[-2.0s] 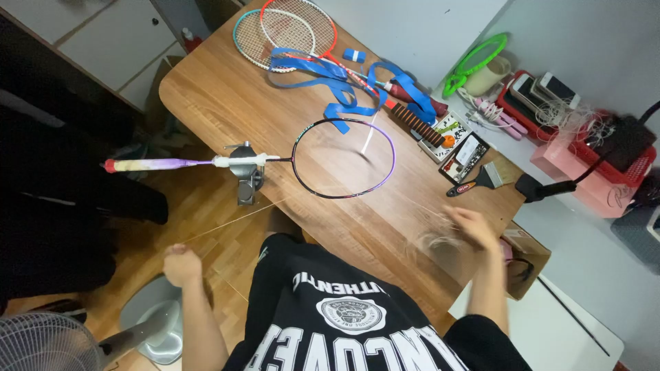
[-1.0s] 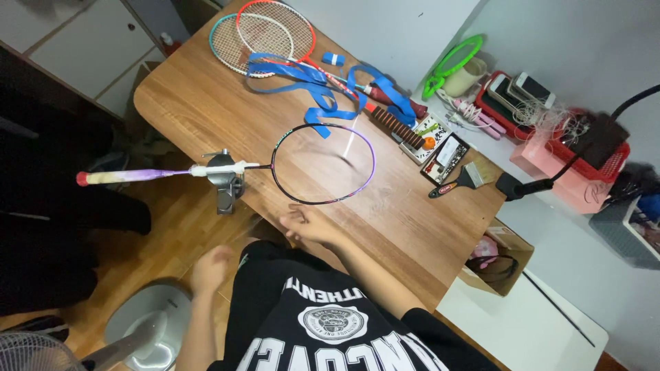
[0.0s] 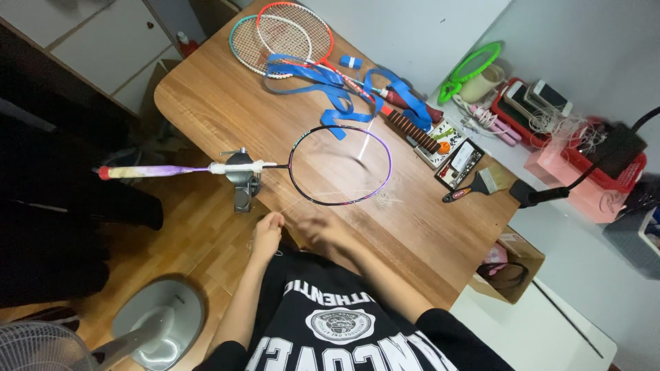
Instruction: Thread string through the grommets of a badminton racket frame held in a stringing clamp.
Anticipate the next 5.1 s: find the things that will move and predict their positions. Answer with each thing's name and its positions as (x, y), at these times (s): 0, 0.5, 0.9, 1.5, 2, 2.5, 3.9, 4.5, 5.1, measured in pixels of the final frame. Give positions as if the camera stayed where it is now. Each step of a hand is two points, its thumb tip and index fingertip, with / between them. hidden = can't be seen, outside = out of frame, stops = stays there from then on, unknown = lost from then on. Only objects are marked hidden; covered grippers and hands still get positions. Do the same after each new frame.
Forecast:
white racket string: (320, 196) (342, 196) (436, 209) (336, 195) (416, 217) (395, 217) (365, 230) (359, 223) (358, 219)
left hand: (277, 214)/(283, 226) (281, 216)/(285, 227) (270, 216)/(275, 228) (270, 226)/(273, 237) (270, 227)/(274, 237) (268, 225)/(270, 235) (342, 215)/(347, 202) (349, 212)/(355, 197) (348, 216)/(352, 210)
right hand: (305, 229)/(299, 220) (395, 199)/(395, 195) (550, 235)/(551, 236) (383, 185)/(380, 186) (469, 226)/(465, 220) (429, 231)/(437, 242) (391, 231)/(375, 221) (366, 229)/(355, 228) (358, 222)/(360, 210)

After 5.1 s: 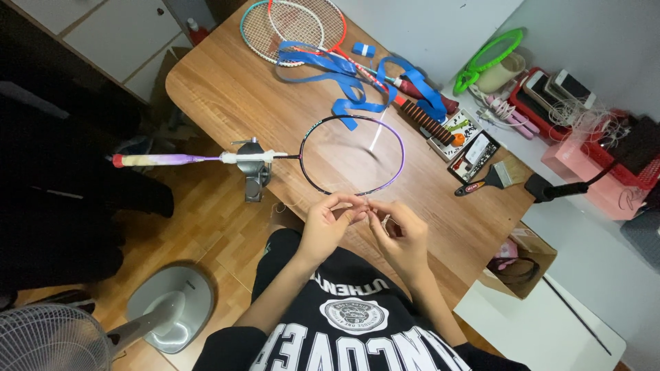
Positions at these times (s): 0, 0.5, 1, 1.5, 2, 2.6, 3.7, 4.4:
white racket string: (368, 211) (363, 216) (369, 224) (366, 227) (364, 226) (370, 231) (354, 207) (353, 205)
left hand: (358, 208)/(362, 202) (356, 215)/(354, 205) (364, 218)/(366, 207) (364, 219)/(365, 210) (363, 216)/(363, 209) (364, 216)/(366, 210) (301, 199)/(303, 197) (239, 240)/(244, 227)
right hand: (369, 215)/(371, 203) (365, 217)/(368, 208) (370, 220)/(375, 210) (365, 224)/(371, 214) (368, 219)/(368, 213) (375, 218)/(372, 212) (390, 204)/(390, 191) (307, 227)/(306, 234)

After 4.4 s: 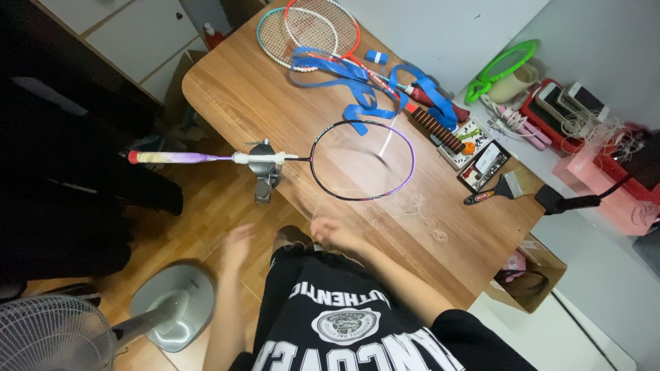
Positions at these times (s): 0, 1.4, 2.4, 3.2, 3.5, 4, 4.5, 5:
white racket string: (361, 208) (310, 194) (298, 207) (297, 197) (303, 214) (298, 192) (285, 197) (334, 232)
left hand: (246, 238)/(252, 225) (201, 221)/(206, 219) (182, 224)/(183, 223) (232, 218)/(231, 218) (132, 270)/(140, 267) (256, 208)/(257, 202) (226, 209)/(234, 212) (247, 245)/(250, 257)
right hand: (314, 228)/(313, 235) (318, 223)/(313, 210) (326, 195)/(317, 193) (302, 219)/(296, 214) (319, 206)/(314, 201) (285, 244)/(283, 237) (284, 234)/(280, 203) (414, 214)/(402, 230)

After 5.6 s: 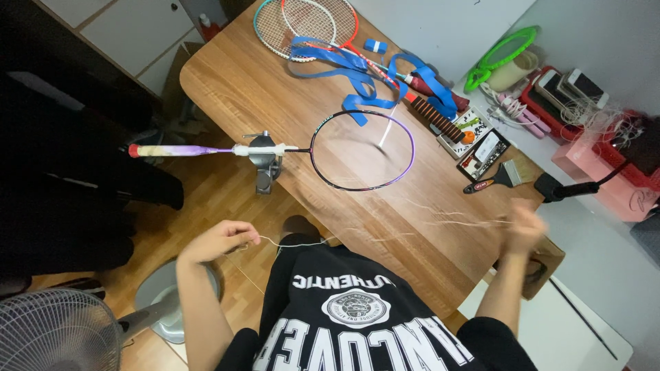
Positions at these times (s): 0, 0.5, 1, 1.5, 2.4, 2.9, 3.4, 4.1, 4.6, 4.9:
white racket string: (376, 237) (329, 232) (376, 218) (319, 228) (327, 230) (398, 223) (326, 233) (398, 210) (402, 215) (382, 219)
left hand: (255, 236)/(258, 246) (324, 230)/(322, 234) (229, 230)/(235, 235) (311, 224)/(309, 231) (323, 227)/(324, 231) (244, 234)/(245, 245) (321, 231)/(317, 241) (314, 230)/(308, 240) (256, 237)/(256, 250) (292, 235)/(287, 247)
right hand: (520, 204)/(508, 220) (324, 241)/(320, 227) (563, 210)/(552, 214) (322, 235)/(317, 232) (321, 241)/(316, 218) (574, 216)/(566, 208) (321, 240)/(318, 235) (353, 214)/(356, 196) (515, 201)/(514, 201) (408, 200)/(410, 185)

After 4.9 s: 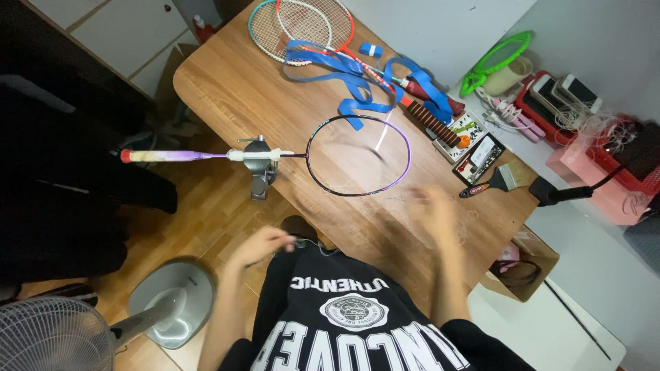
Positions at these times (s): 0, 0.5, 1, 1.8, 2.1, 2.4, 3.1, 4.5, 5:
white racket string: (382, 222) (406, 215) (414, 220) (405, 218) (419, 217) (385, 207) (426, 218) (415, 219) (424, 222)
left hand: (292, 239)/(287, 251) (288, 244)/(286, 256) (302, 243)/(297, 256) (257, 248)/(255, 262) (297, 246)/(289, 257) (277, 241)/(275, 253) (309, 248)/(301, 255) (265, 228)/(256, 246) (285, 219)/(288, 222)
right hand: (408, 203)/(410, 188) (474, 191)/(471, 177) (339, 245)/(340, 210) (462, 229)/(446, 217) (303, 259)/(297, 220) (395, 183)/(386, 185) (305, 256)/(297, 238) (533, 182)/(533, 184) (324, 242)/(329, 233)

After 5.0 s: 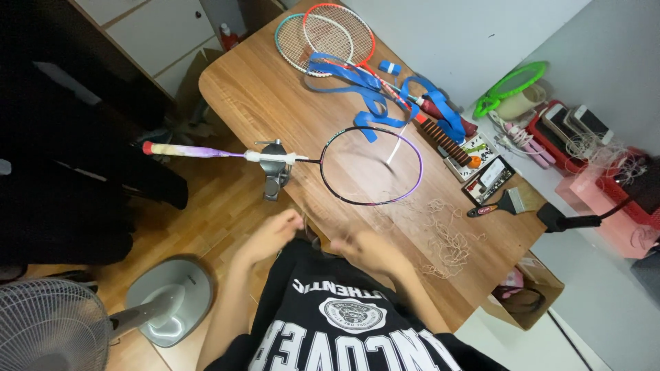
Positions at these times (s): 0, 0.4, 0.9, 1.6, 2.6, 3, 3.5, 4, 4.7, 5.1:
white racket string: (433, 235) (427, 230) (408, 223) (419, 222) (426, 236) (419, 233) (423, 233) (384, 212) (418, 228) (418, 226)
left hand: (297, 221)/(300, 224) (317, 237)/(316, 243) (291, 220)/(287, 238) (295, 218)/(289, 238) (356, 228)/(363, 232) (259, 178)/(268, 177) (327, 223)/(331, 232) (304, 207)/(310, 201) (315, 203)/(320, 202) (312, 203)/(317, 201)
right hand: (333, 246)/(338, 239) (353, 229)/(347, 229) (420, 231)/(407, 220) (519, 195)/(525, 204) (333, 259)/(331, 262) (373, 271)/(379, 270) (336, 210)/(317, 213) (397, 187)/(398, 196) (328, 217)/(329, 197) (355, 199)/(344, 208)

